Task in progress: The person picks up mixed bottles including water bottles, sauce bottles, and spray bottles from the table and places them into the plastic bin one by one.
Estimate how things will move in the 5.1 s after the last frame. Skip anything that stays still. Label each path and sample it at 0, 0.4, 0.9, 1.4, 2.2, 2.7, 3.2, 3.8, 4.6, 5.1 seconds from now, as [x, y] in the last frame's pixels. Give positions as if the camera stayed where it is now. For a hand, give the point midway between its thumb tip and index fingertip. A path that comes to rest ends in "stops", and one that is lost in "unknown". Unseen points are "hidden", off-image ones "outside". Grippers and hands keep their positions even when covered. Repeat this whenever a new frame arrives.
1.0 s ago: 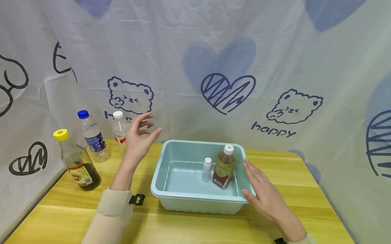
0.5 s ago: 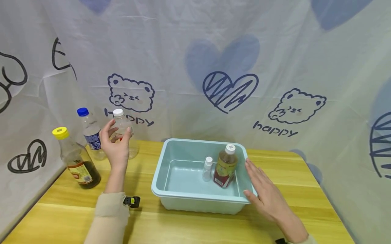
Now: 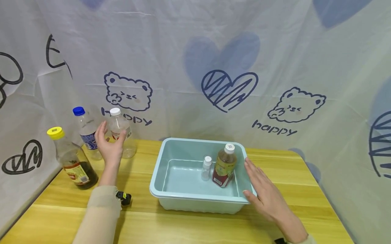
clear water bottle with white cap: [122, 133] [122, 133] [122, 133] [121, 133] [121, 125] [124, 120] [132, 117] [147, 122] [173, 135] [187, 144]
left hand: [118, 126] [119, 127] [120, 128] [118, 128] [118, 121] [120, 118] [126, 118] [139, 122] [165, 132] [181, 139]

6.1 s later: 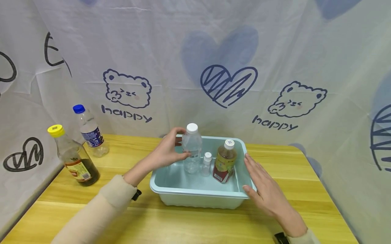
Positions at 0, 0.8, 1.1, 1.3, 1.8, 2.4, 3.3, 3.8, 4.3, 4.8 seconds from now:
left hand: [187, 142] [187, 145] [187, 144] [187, 143] [176, 136] [141, 128] [62, 134] [66, 141] [74, 143] [75, 143]

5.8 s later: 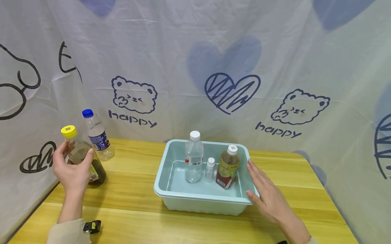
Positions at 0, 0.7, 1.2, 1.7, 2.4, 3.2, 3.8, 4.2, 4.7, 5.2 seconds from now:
dark sauce bottle with yellow cap: [84, 157] [93, 148] [106, 143] [125, 138] [159, 141] [205, 153] [224, 162] [229, 167] [232, 171] [233, 174]
left hand: [85, 143] [92, 136] [105, 131] [121, 126] [156, 130] [206, 141] [227, 150] [233, 155] [235, 161] [236, 166]

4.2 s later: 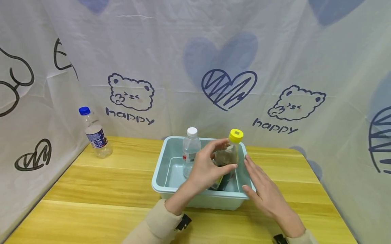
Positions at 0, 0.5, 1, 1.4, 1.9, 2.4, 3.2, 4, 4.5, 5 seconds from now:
dark sauce bottle with yellow cap: [225, 163] [229, 167] [230, 170] [228, 169] stops
left hand: [229, 151] [232, 157] [233, 162] [231, 161] [229, 161] [219, 161] [174, 139] [130, 127] [109, 125] [95, 122]

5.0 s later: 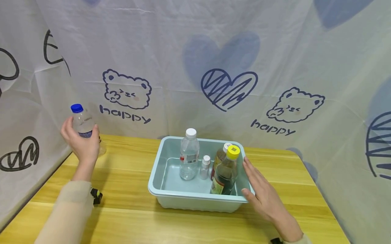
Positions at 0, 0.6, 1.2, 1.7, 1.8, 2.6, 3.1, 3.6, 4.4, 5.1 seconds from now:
blue-capped bottle with blue label: [87, 131] [87, 131] [88, 132] [88, 132] [88, 133] [95, 130] [103, 124] [116, 123] [137, 132] [170, 148]

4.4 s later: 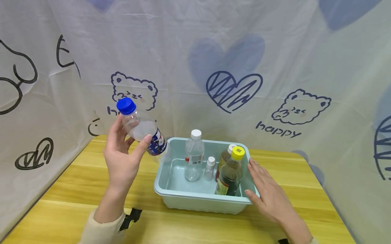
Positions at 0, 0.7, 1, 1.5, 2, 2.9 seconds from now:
blue-capped bottle with blue label: [145, 131] [177, 148] [190, 157] [201, 169] [205, 175] [207, 176]
left hand: [140, 126] [172, 140] [187, 147] [201, 161] [202, 167] [204, 168]

